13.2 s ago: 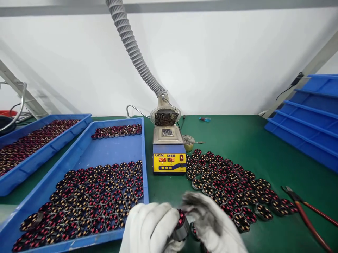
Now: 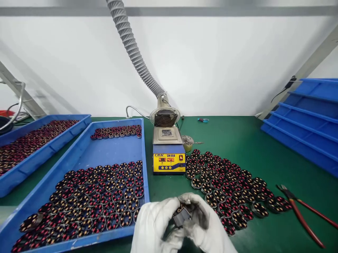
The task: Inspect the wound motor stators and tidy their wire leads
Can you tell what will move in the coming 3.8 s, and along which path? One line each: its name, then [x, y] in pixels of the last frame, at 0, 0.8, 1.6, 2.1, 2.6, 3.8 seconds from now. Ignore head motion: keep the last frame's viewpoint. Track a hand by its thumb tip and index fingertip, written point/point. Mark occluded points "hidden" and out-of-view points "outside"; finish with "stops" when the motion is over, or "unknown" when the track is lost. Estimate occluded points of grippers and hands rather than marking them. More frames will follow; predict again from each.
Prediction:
black stator with copper windings: [182, 216] [181, 231] [177, 216] [175, 219] [176, 214] [177, 220]
left hand: [176, 220]/[179, 200] [180, 232]/[180, 215] [160, 200]/[169, 208] [167, 204]/[171, 212] [161, 208]/[164, 201] [168, 218]/[173, 213]
right hand: [181, 222]/[180, 202] [184, 217]/[193, 226] [184, 214]/[171, 199] [184, 220]/[168, 203] [186, 217]/[174, 200] [185, 217]/[169, 200]

